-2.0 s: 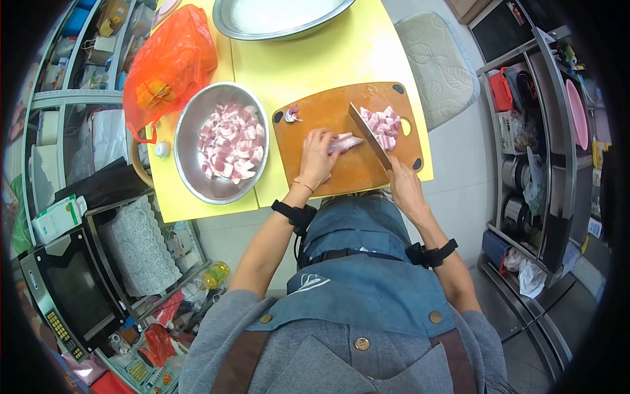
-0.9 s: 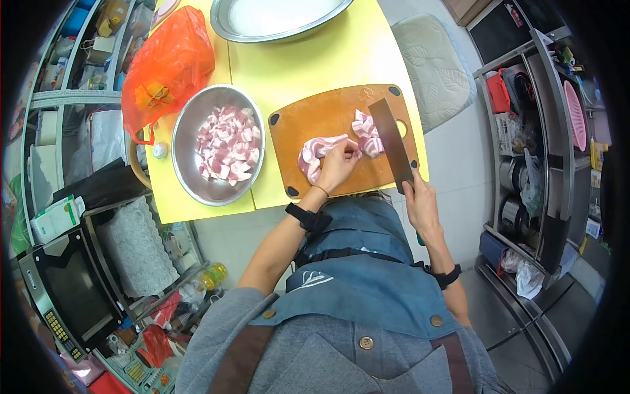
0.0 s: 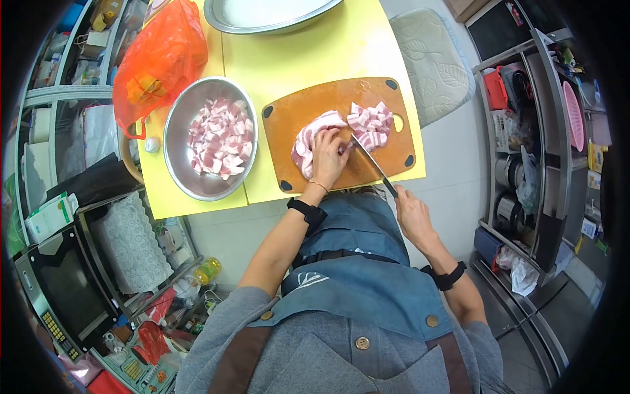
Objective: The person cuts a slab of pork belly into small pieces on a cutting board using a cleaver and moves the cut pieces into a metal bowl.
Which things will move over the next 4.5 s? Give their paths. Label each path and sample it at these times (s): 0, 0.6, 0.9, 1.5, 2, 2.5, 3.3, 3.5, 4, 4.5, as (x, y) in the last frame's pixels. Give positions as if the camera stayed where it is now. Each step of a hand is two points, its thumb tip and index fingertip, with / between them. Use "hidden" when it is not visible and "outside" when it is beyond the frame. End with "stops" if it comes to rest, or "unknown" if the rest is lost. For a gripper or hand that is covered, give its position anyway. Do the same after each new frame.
cleaver with green handle: (373, 164) (359, 153) (360, 154) (375, 156) (399, 138) (352, 128) (393, 127) (399, 141) (397, 131) (381, 122)
strip of pork belly: (309, 136) (309, 136) (309, 136) (309, 136) (309, 136) (309, 136) (322, 131) (317, 133) (341, 139) (342, 139)
pile of cut pork pieces: (370, 125) (370, 125) (370, 125) (370, 125) (380, 121) (323, 111) hidden hidden hidden hidden
small pork scrap: (345, 148) (350, 160) (347, 164) (338, 130) hidden hidden hidden hidden hidden hidden
left hand: (349, 148)/(345, 143) (352, 165)/(351, 158) (351, 167)/(351, 162) (339, 135)/(335, 129) (372, 148)/(367, 100) (323, 134)/(307, 98) (315, 162)/(294, 130) (305, 158)/(299, 138) (331, 149)/(334, 143) (342, 136)/(330, 126)
right hand: (402, 200)/(398, 189) (387, 193)/(384, 177) (390, 193)/(386, 175) (399, 186)/(401, 174) (404, 161)/(405, 155) (367, 154)/(366, 135) (405, 155)/(406, 146) (409, 170)/(410, 162) (411, 164)/(414, 156) (405, 157)/(406, 148)

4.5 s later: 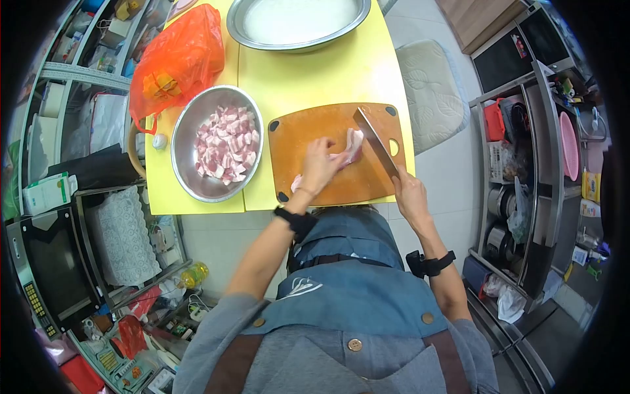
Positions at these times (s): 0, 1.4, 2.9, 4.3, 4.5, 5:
cleaver with green handle: (377, 145) (339, 113) (326, 114) (352, 160) (321, 124) (354, 154)
strip of pork belly: (341, 159) (317, 173) (312, 175) (310, 177) (309, 177) (327, 171)
left hand: (340, 155)/(330, 145) (359, 153)/(361, 141) (352, 163)/(350, 150) (345, 166)/(342, 155) (343, 171)/(341, 158) (323, 162)/(318, 158)
right hand: (396, 178)/(398, 170) (365, 149)/(363, 134) (354, 148)/(350, 133) (373, 193)/(371, 177) (350, 162)/(346, 148) (375, 187)/(372, 176)

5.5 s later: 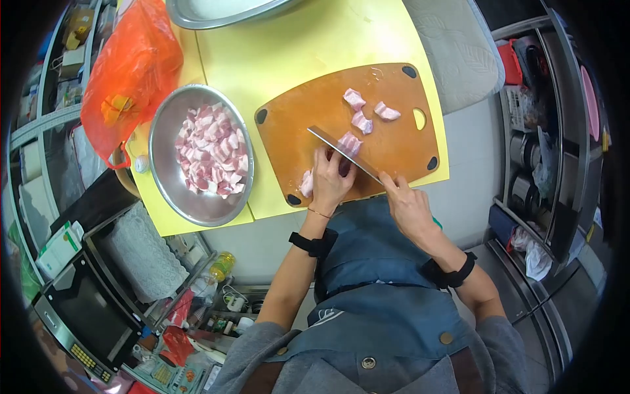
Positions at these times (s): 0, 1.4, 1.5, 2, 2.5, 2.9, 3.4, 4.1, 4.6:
cleaver with green handle: (345, 156) (339, 155) (333, 163) (345, 170) (349, 170) (324, 139) (364, 129) (332, 150) (353, 165)
strip of pork belly: (333, 164) (332, 169) (332, 171) (333, 170) (327, 162) (330, 178) (342, 156) (339, 160) (340, 162)
left hand: (351, 165)/(345, 148) (338, 176)/(329, 166) (341, 177)/(333, 165) (342, 171)/(336, 156) (335, 168)/(325, 153) (333, 185)/(325, 166) (346, 158)/(339, 148) (347, 164)/(342, 158) (347, 164)/(338, 150)
right hand: (394, 195)/(383, 174) (387, 198)/(380, 180) (379, 202)/(371, 183) (385, 210)/(374, 187) (383, 202)/(373, 184) (364, 171)/(361, 158) (394, 168)/(396, 156) (385, 182)/(371, 164) (401, 196)/(390, 179)

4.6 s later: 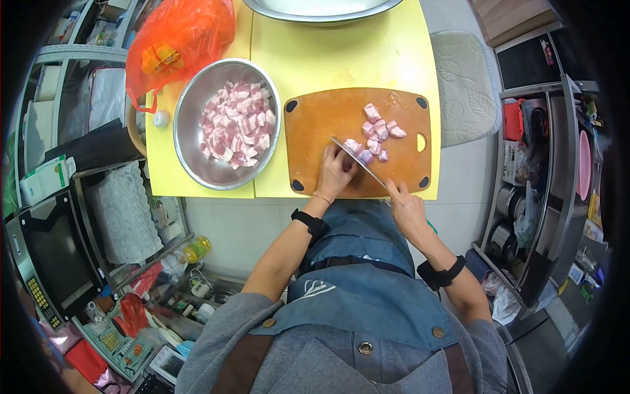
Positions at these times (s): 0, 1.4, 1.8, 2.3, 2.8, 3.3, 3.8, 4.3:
cleaver with green handle: (360, 164) (346, 151) (355, 166) (316, 125) (366, 144) (384, 155) (389, 161) (350, 156)
strip of pork belly: (348, 161) (338, 164) (344, 164) (342, 173) (347, 157) stops
left hand: (354, 163)/(350, 150) (337, 167)/(332, 160) (346, 166)/(343, 155) (347, 173)/(346, 160) (339, 149)/(340, 144) (353, 165)/(349, 151) (345, 160)/(344, 153) (348, 162)/(346, 154)
right hand: (395, 198)/(388, 182) (381, 189)/(375, 174) (386, 206)/(381, 189) (353, 165)/(348, 148) (385, 181)/(385, 167) (396, 193)/(399, 181) (397, 197)/(400, 187) (378, 196)/(374, 179)

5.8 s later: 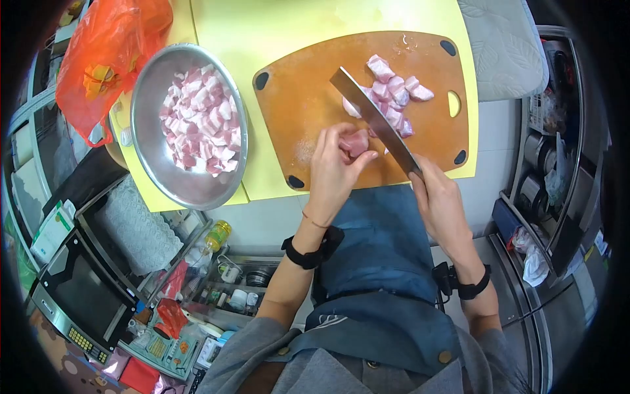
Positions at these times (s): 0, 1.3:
cleaver with green handle: (376, 122) (353, 146)
strip of pork belly: (353, 144) (347, 157)
left hand: (360, 150)/(349, 136) (352, 156)/(347, 151)
right hand: (414, 178)/(412, 157) (392, 201)/(386, 177)

